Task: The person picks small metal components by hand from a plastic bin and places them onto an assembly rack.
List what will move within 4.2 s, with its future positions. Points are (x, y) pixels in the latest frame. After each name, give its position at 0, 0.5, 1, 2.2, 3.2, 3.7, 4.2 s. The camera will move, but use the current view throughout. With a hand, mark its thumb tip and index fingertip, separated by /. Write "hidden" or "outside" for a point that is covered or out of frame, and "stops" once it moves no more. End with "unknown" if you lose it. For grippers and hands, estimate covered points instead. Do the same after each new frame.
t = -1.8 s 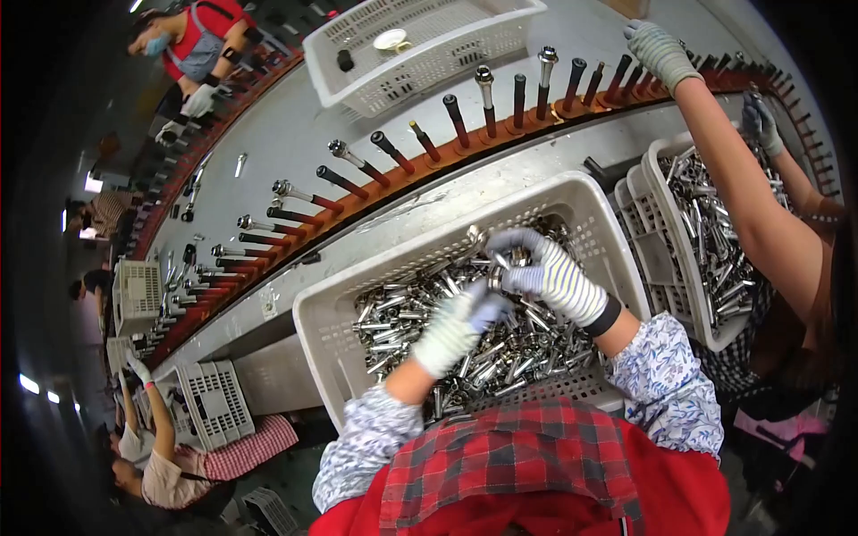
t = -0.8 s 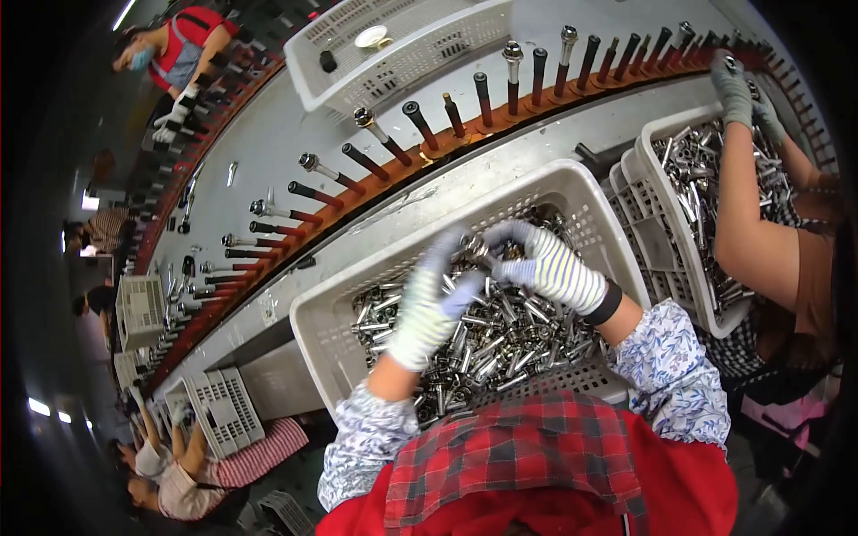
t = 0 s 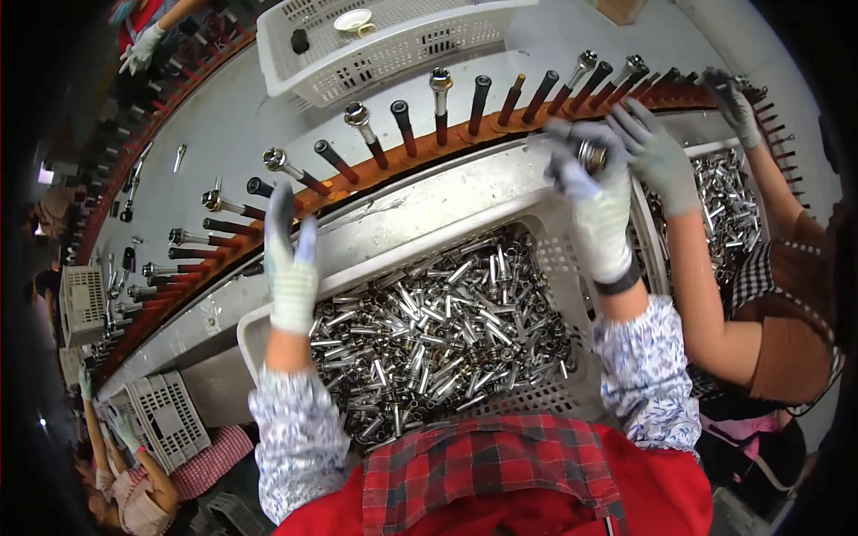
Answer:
chrome flanged tube: (590, 154) (435, 57) (421, 93) (421, 93) (421, 93) hidden hidden
chrome flanged tube: hidden hidden hidden (327, 131) (248, 192) (248, 192) hidden
chrome flanged tube: hidden hidden hidden hidden (404, 221) (269, 159) (225, 209)
chrome flanged tube: hidden hidden hidden hidden (560, 333) (530, 313) (494, 311)
left hand: (306, 216)/(288, 191) (403, 398)/(407, 383) (391, 404)/(402, 385) (353, 140)/(353, 132) (399, 222)/(419, 199) (294, 167)/(294, 155) (468, 318)/(457, 310)
right hand: (561, 154)/(572, 131) (424, 75)/(440, 48) (474, 370)/(436, 346) (469, 359)/(461, 346) (479, 295)/(461, 313) (475, 254)/(455, 263) (472, 260)/(468, 255)

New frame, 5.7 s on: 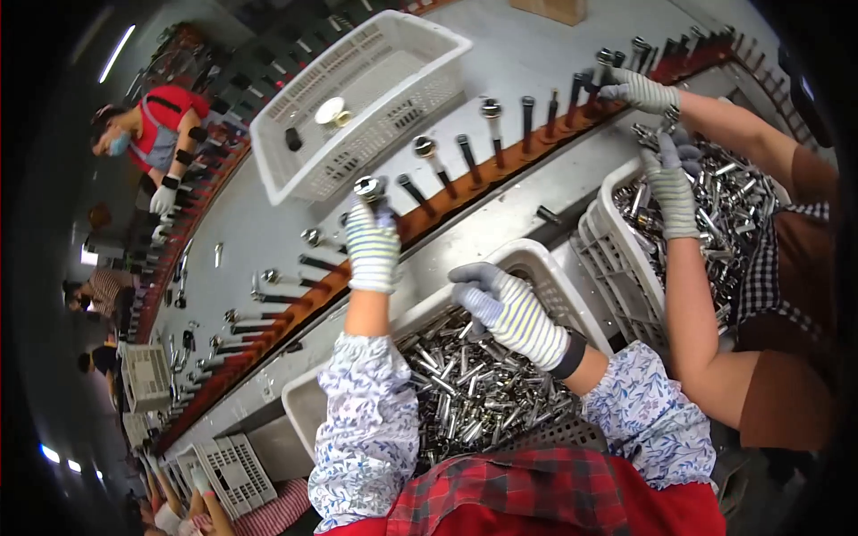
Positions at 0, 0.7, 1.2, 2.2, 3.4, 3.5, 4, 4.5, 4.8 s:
chrome flanged tube: (370, 190) (278, 283) (278, 283) hidden hidden hidden hidden hidden hidden
chrome flanged tube: hidden (467, 352) (378, 174) (308, 254) hidden hidden hidden hidden hidden
chrome flanged tube: hidden hidden hidden (420, 143) (259, 298) (259, 298) hidden hidden hidden
chrome flanged tube: hidden hidden hidden hidden hidden hidden (304, 274) (278, 264) (257, 301)
chrome flanged tube: hidden hidden hidden hidden hidden hidden hidden (361, 430) (412, 403)
left hand: (373, 189)/(378, 181) (490, 354)/(486, 347) (392, 182)/(390, 175) (434, 153)/(422, 144) (427, 405)/(420, 392) (437, 410)/(427, 389) (348, 253)/(347, 235) (307, 264)/(301, 254) (445, 375)/(421, 339)
right hand: (461, 292)/(454, 283) (471, 302)/(458, 289) (446, 351)/(435, 335) (493, 265)/(478, 260) (522, 387)/(520, 349) (522, 392)/(516, 357) (464, 410)/(463, 397) (461, 359)/(436, 338) (455, 364)/(449, 343)

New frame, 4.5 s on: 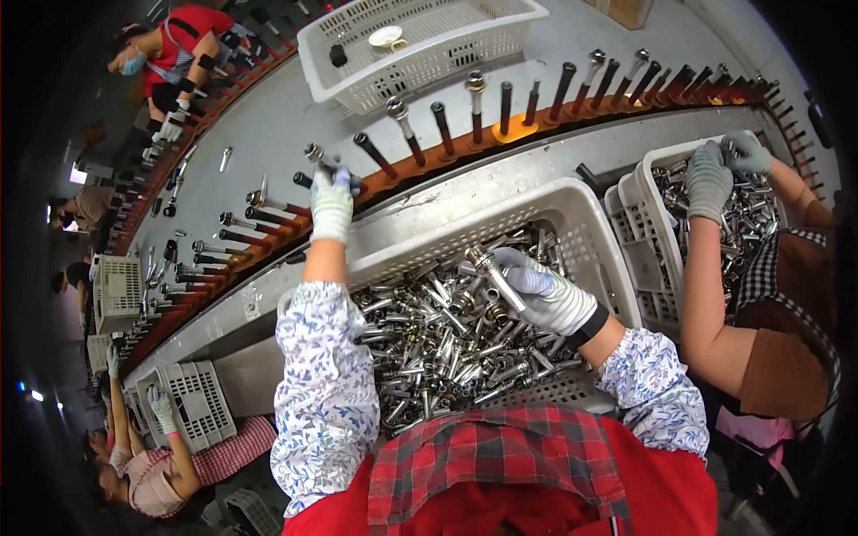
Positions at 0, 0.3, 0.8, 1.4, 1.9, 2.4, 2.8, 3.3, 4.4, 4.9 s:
chrome flanged tube: (318, 157) (296, 180) (296, 180) hidden hidden hidden hidden hidden hidden hidden
chrome flanged tube: (493, 275) (500, 285) (493, 236) (332, 150) (250, 214) hidden hidden hidden hidden hidden
chrome flanged tube: hidden hidden hidden hidden (499, 294) (372, 119) (335, 154) (335, 154) hidden hidden
chrome flanged tube: hidden hidden hidden hidden hidden (558, 246) (561, 245) (427, 162) (285, 199) hidden
handful of chrome tubes: hidden (505, 259) (530, 238) (518, 250) (514, 287) (538, 238) (552, 225) (562, 238) (508, 289) (504, 277)
left hand: (344, 167)/(338, 157) (482, 296)/(460, 258) (498, 271)/(494, 247) (349, 164)/(351, 155) (503, 312)/(498, 262) (389, 124)/(380, 114) (438, 250)/(412, 207) (438, 167)/(422, 148) (490, 286)/(511, 248) (400, 143)/(397, 122)
right hand: (518, 271)/(489, 251) (501, 282)/(491, 263) (513, 258)/(514, 231) (530, 256)/(508, 242) (541, 263)/(499, 250) (582, 236)/(527, 227) (595, 212)/(541, 204) (606, 220)/(554, 206) (515, 278)/(492, 260) (518, 275)/(500, 266)

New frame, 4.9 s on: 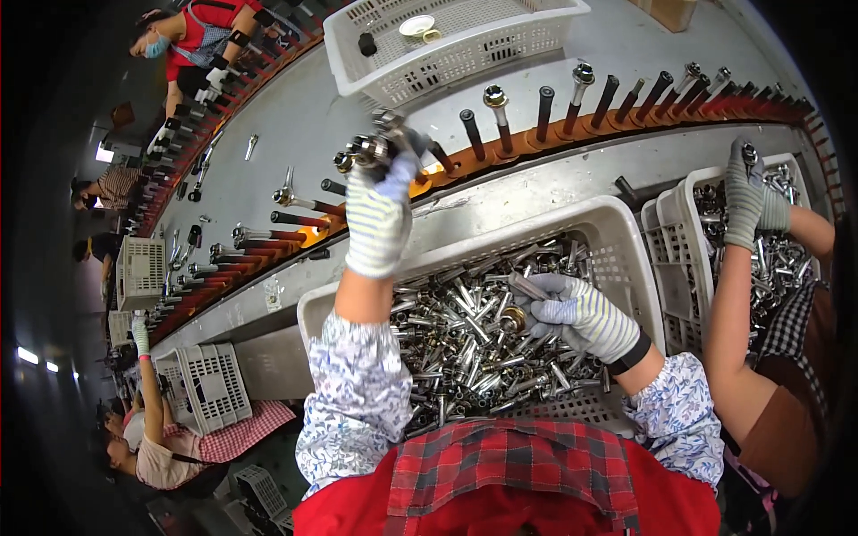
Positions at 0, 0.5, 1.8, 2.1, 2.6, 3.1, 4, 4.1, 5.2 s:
handful of chrome tubes: (520, 301) (532, 272) (541, 257) (594, 271) (593, 242) (595, 76) (548, 80) (548, 80) hidden
chrome flanged tube: (371, 149) (321, 174) (287, 209) hidden hidden hidden hidden hidden hidden
chrome flanged tube: (354, 158) (312, 193) (395, 253) (508, 102) (389, 136) (276, 209) hidden hidden hidden
left hand: (407, 152)/(404, 126) (341, 173)/(332, 162) (445, 234)/(448, 214) (544, 105)/(545, 88) (421, 140)/(422, 132) (404, 419)/(400, 375) (446, 386)/(450, 366) (455, 381)/(458, 361) (409, 105)/(405, 107)
right hand: (535, 303)/(517, 287) (547, 279)/(530, 259) (546, 283)/(538, 231) (571, 276)/(567, 259) (572, 242)/(570, 230) (564, 70)/(564, 71) (534, 390)/(493, 372) (528, 387)/(492, 372) (531, 301)/(527, 269)

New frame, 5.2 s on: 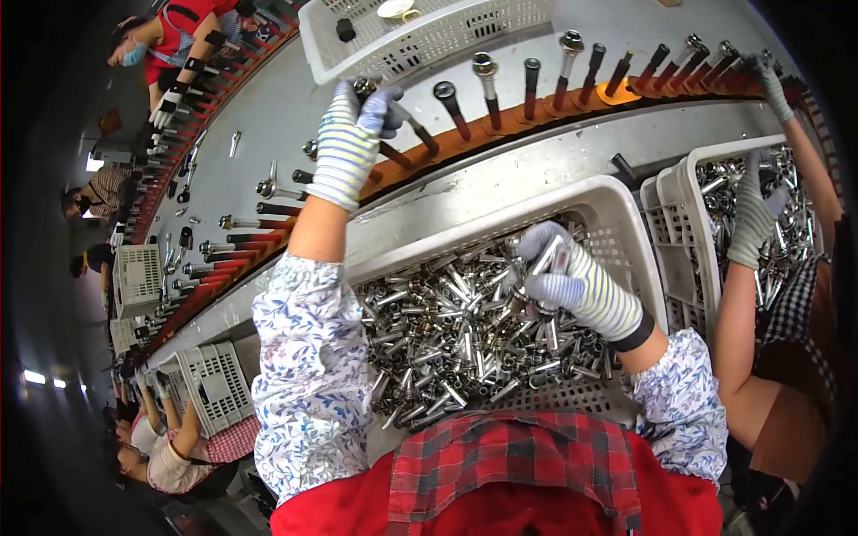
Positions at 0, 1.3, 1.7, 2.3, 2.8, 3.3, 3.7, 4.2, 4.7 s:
handful of chrome tubes: (539, 268) (549, 281) (544, 271) (520, 267) (578, 234) (572, 253) (548, 260) (551, 261) (528, 292)
chrome flanged tube: hidden (367, 96) (314, 158) (314, 158) hidden hidden hidden hidden hidden
chrome flanged tube: hidden hidden hidden hidden (322, 161) (283, 183) (283, 183) hidden hidden
chrome flanged tube: hidden hidden hidden hidden hidden hidden (525, 253) (296, 169) (255, 203)
left hand: (397, 86)/(393, 90) (375, 100)/(368, 80) (448, 245)/(446, 199) (520, 278)/(506, 237) (366, 152)/(364, 136) (344, 208)/(312, 187) (511, 282)/(518, 264) (337, 164)/(335, 147) (289, 199)/(283, 192)
right hand: (529, 287)/(524, 253) (546, 272)/(513, 246) (545, 254)/(510, 231) (517, 279)/(502, 228) (554, 229)/(547, 190) (577, 201)/(548, 196) (554, 230)/(537, 219) (537, 243)/(529, 237) (520, 240)/(500, 273)

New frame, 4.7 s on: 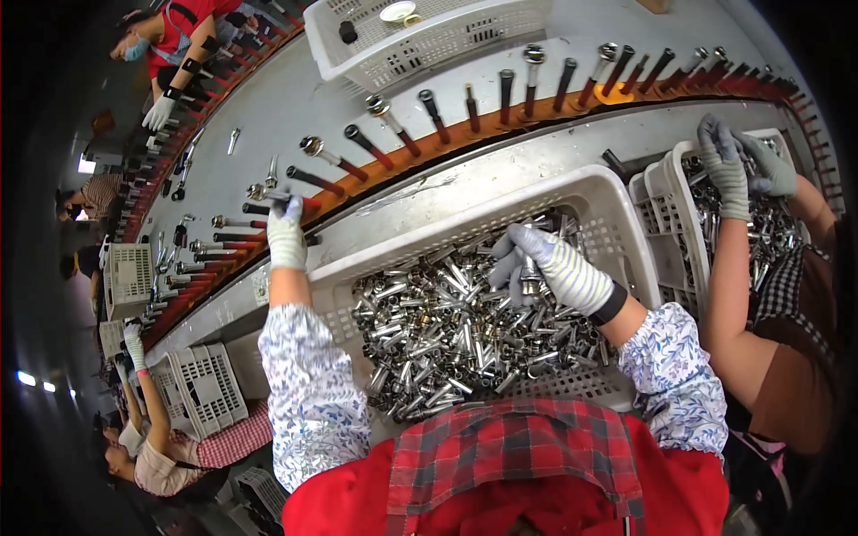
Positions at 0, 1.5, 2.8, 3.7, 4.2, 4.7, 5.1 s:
handful of chrome tubes: (531, 275) (581, 349) (451, 81) hidden hidden hidden hidden
chrome flanged tube: hidden hidden hidden (439, 245) (380, 99) (314, 163) (314, 163)
handful of chrome tubes: hidden hidden hidden hidden hidden (522, 281) (545, 290)
left hand: (298, 192)/(292, 186) (373, 265)/(378, 243) (297, 220)/(282, 206) (458, 261)/(453, 236) (411, 115)/(416, 110) (409, 263)/(400, 230) (507, 293)/(502, 257)
right hand: (524, 225)/(504, 259) (572, 323)/(561, 323) (437, 99)/(436, 92) (522, 310)/(486, 291) (498, 310)/(492, 290) (503, 312)/(500, 304) (512, 316)/(506, 312)

